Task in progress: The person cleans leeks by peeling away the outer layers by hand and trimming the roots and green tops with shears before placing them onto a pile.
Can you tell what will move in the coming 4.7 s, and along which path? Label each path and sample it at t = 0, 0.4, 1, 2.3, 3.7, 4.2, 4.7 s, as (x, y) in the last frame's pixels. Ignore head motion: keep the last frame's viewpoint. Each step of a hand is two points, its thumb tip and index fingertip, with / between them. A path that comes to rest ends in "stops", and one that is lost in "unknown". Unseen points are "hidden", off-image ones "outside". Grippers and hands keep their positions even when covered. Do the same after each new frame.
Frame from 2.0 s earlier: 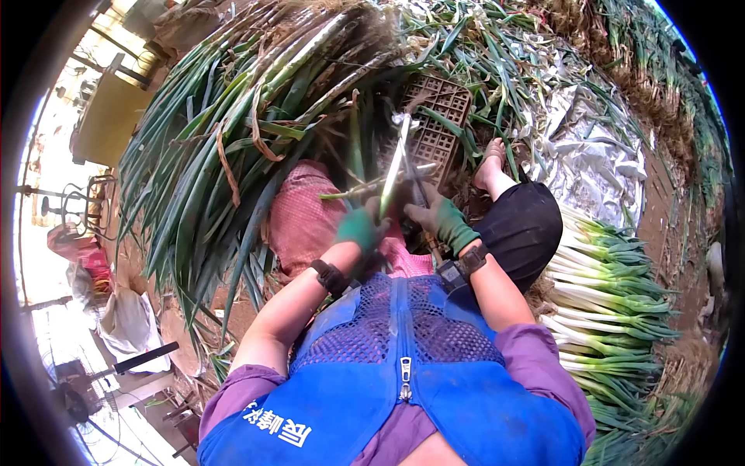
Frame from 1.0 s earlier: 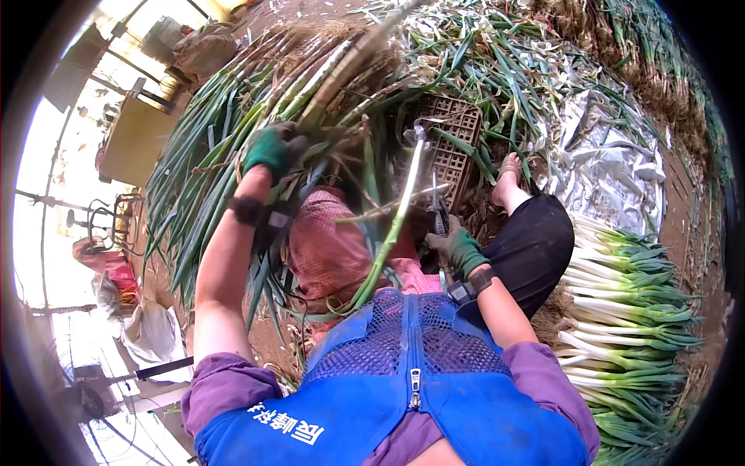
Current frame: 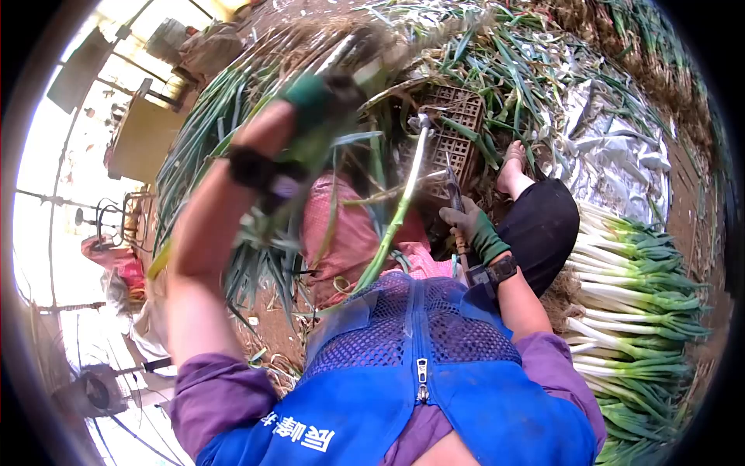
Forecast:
metal air gun with hose: (455, 198) (437, 237) (435, 224) (456, 162) (454, 201) (445, 200) (446, 198)
slender leek: (332, 107) (395, 172) (399, 177) (401, 186) (378, 191) stops
thick leek: hidden hidden hidden hidden (305, 90) (318, 100) (344, 175)
left hand: (357, 98)/(353, 91) (388, 189)/(386, 187) (393, 188)/(387, 186) (393, 208)/(381, 207) (309, 111)/(303, 99) (319, 116)/(306, 108) (350, 194)/(331, 189)
right hand: (444, 212)/(449, 209) (440, 271)/(438, 241) (433, 259)/(440, 227) (441, 176)/(456, 171) (440, 223)/(458, 208) (436, 224)/(461, 204) (436, 220)/(451, 200)

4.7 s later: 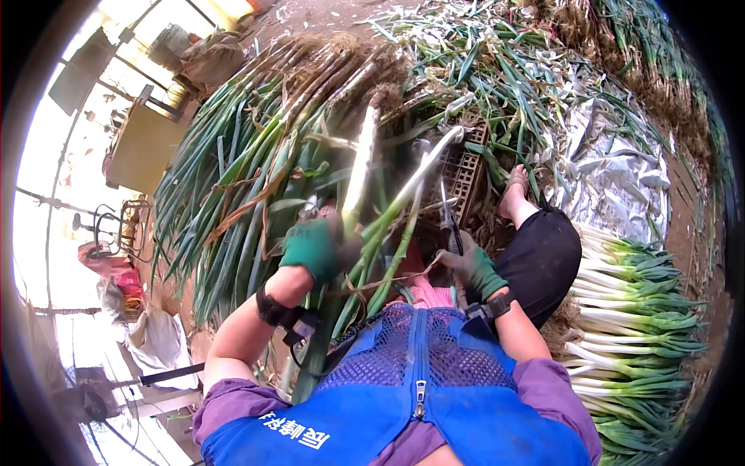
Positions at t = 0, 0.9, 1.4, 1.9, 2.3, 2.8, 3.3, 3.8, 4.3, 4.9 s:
metal air gun with hose: (451, 231) (458, 205) (462, 188) (438, 274) (435, 280) (441, 200) (429, 266) (447, 197) (441, 204) (443, 191)
thick leek: (350, 212) (358, 217) (398, 200) (402, 206) (403, 207) (405, 206) (396, 201) (401, 242) (386, 232) (400, 244)
left hand: (356, 232)/(337, 225) (369, 255)/(365, 222) (405, 222)/(401, 205) (407, 222)/(401, 221) (401, 220)/(402, 221) (405, 224)/(402, 221) (402, 217)/(406, 206) (394, 273)/(395, 238) (386, 247)/(392, 243) (394, 269)/(394, 245)
right hand: (440, 254)/(456, 231) (376, 175)/(385, 146) (450, 222)/(460, 205) (440, 321)/(446, 285) (440, 325)/(445, 288) (429, 221)/(434, 215) (432, 299)/(435, 278) (434, 222)/(446, 215) (432, 230)/(436, 226) (431, 213)/(447, 204)

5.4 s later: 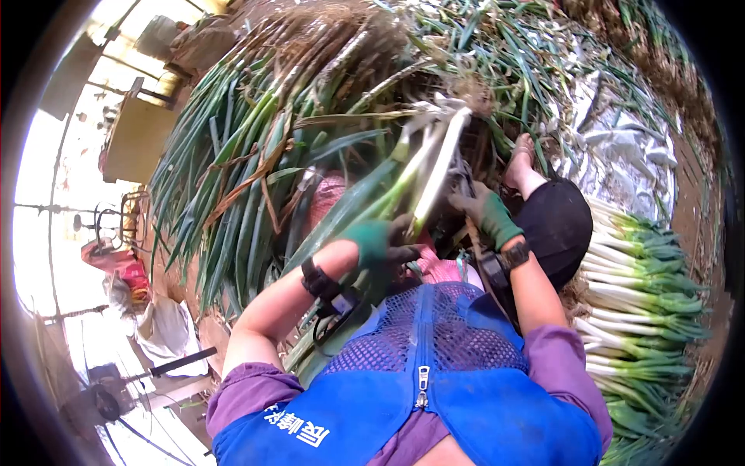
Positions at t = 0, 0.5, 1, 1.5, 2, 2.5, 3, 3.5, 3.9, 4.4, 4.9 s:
metal air gun with hose: (463, 177) (479, 192) (475, 193) (477, 195) (435, 217) (419, 210) (405, 153) (423, 204) (415, 154) (419, 154) (459, 192)
medium leek: hidden (267, 142) (269, 134) (307, 134) (368, 143) (375, 163) (376, 166) (377, 184) (374, 188) (372, 182) (380, 179)
left hand: (414, 250)/(409, 220) (271, 121)/(247, 116) (278, 146)/(256, 132) (310, 135)/(298, 123) (365, 164)/(358, 158) (375, 176)/(370, 173) (374, 185)/(375, 181) (381, 203)/(373, 193) (377, 205)/(372, 196) (371, 193)/(369, 191) (306, 125)/(291, 107)
right hand: (454, 199)/(464, 194) (466, 206)/(476, 201) (461, 209)/(480, 201) (459, 215)/(486, 203) (437, 257)/(439, 224) (414, 239)/(419, 221) (399, 179)/(404, 167) (414, 223)/(425, 220) (406, 170)/(421, 176) (410, 174)/(425, 187) (452, 213)/(453, 215)

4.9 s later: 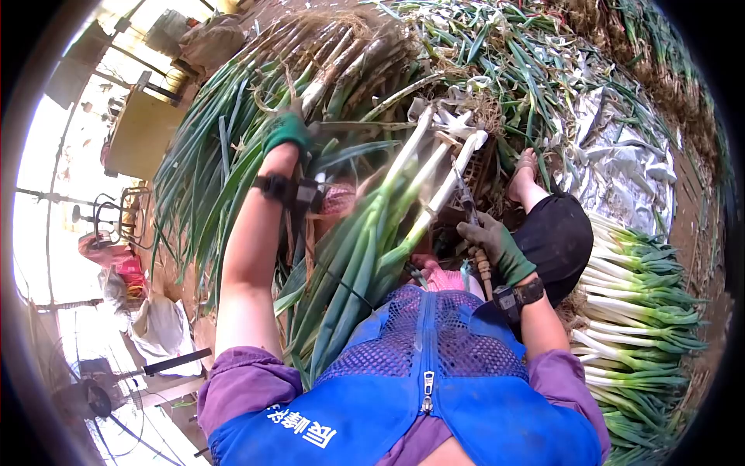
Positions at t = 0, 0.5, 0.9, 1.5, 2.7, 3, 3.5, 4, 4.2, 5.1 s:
metal air gun with hose: (468, 204) (485, 198) (480, 205) (458, 232) (448, 182) (418, 184) (436, 201) (477, 219) (490, 212) hidden
medium leek: (383, 192) (383, 192) (383, 192) (383, 192) (383, 192) (383, 192) (383, 192) (383, 192) (383, 192) (400, 182)
long leek with broad leaves: (296, 119) (296, 124) (381, 154) (403, 165) (369, 177) (372, 185) (370, 180) (368, 158) (383, 143) (402, 158)
left hand: (318, 130)/(304, 111) (298, 134)/(284, 121) (386, 176)/(369, 156) (400, 184)/(391, 179) (349, 194)/(356, 193) (355, 201)/(363, 197) (365, 195)/(376, 201) (372, 164)/(375, 170) (391, 155)/(390, 152) (402, 177)/(403, 179)
right hand: (461, 225)/(461, 226) (475, 218)/(467, 205) (469, 225)/(464, 219) (443, 261)/(446, 247) (431, 198)/(438, 202) (413, 210)/(418, 202) (423, 226)/(432, 216) (461, 237)/(465, 229) (476, 230)/(478, 231) (425, 206)/(424, 168)

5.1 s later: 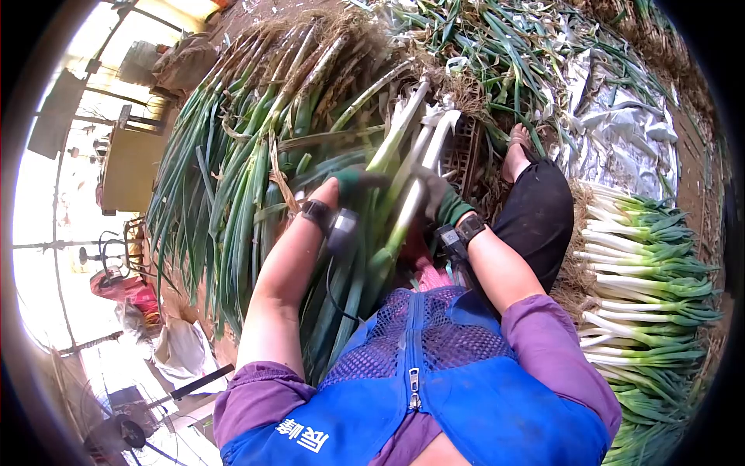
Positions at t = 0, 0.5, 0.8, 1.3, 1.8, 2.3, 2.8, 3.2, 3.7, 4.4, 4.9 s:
thick leek: (399, 231) (399, 234) (401, 254) (399, 260) hidden hidden hidden hidden hidden hidden hidden
medium leek: (373, 197) (375, 193) (379, 210) (387, 213) hidden hidden hidden hidden hidden hidden hidden
long leek with broad leaves: (378, 163) (358, 159) (292, 160) (355, 176) hidden hidden hidden hidden hidden hidden hidden
bunch of peeled leeks: hidden hidden hidden hidden (352, 186) (308, 225) (305, 233) (307, 280) (329, 258) (317, 267) (310, 273)
clump of leek peelings: hidden hidden hidden hidden hidden (434, 75) (432, 153) (484, 45) (504, 33) (564, 42) (438, 101)
left hand: (382, 182)/(384, 182) (348, 190)/(356, 180) (304, 177)/(310, 175) (361, 196)/(366, 182) (376, 181)/(368, 142) (328, 237)/(337, 192) (325, 266)/(337, 211) (317, 308)/(328, 273) (350, 273)/(347, 234) (324, 286)/(340, 257) (312, 307)/(340, 268)
right hand: (412, 206)/(406, 166) (428, 143)/(400, 145) (441, 148)/(409, 151) (424, 159)/(404, 155) (352, 187)/(343, 173) (462, 97)/(445, 73) (355, 141)/(347, 100) (493, 10)/(495, 9) (488, 57)/(475, 41) (550, 17)/(522, 12) (420, 84)/(422, 85)

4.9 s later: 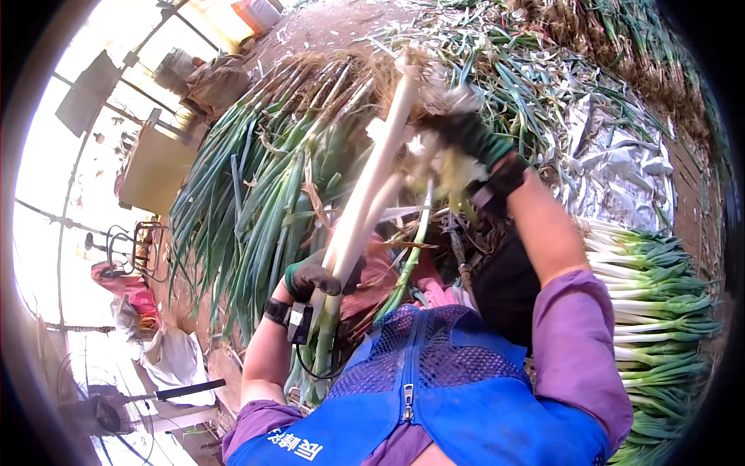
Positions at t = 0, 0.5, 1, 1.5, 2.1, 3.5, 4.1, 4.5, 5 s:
bunch of peeled leeks: (339, 262) (334, 250) (333, 250) (332, 239) (275, 238) (329, 237) (330, 251) (314, 255) (308, 256)
clump of leek peelings: (454, 134) (464, 141) (424, 202) (412, 209) (490, 188) hidden hidden hidden hidden
left hand: (338, 289)/(364, 264) (333, 269)/(365, 243) (335, 258)/(362, 236) (331, 253)/(357, 226) (269, 230)/(291, 208) (343, 241)/(355, 222) (347, 262)/(345, 227) (324, 263)/(331, 227) (318, 264)/(315, 224)
right hand: (441, 119)/(442, 121) (474, 159)/(462, 156) (427, 221)/(412, 216) (409, 240)/(397, 242) (507, 152)/(485, 150) (426, 122)/(410, 125) (359, 203)/(358, 205) (343, 223)/(343, 216) (334, 194)/(334, 188)

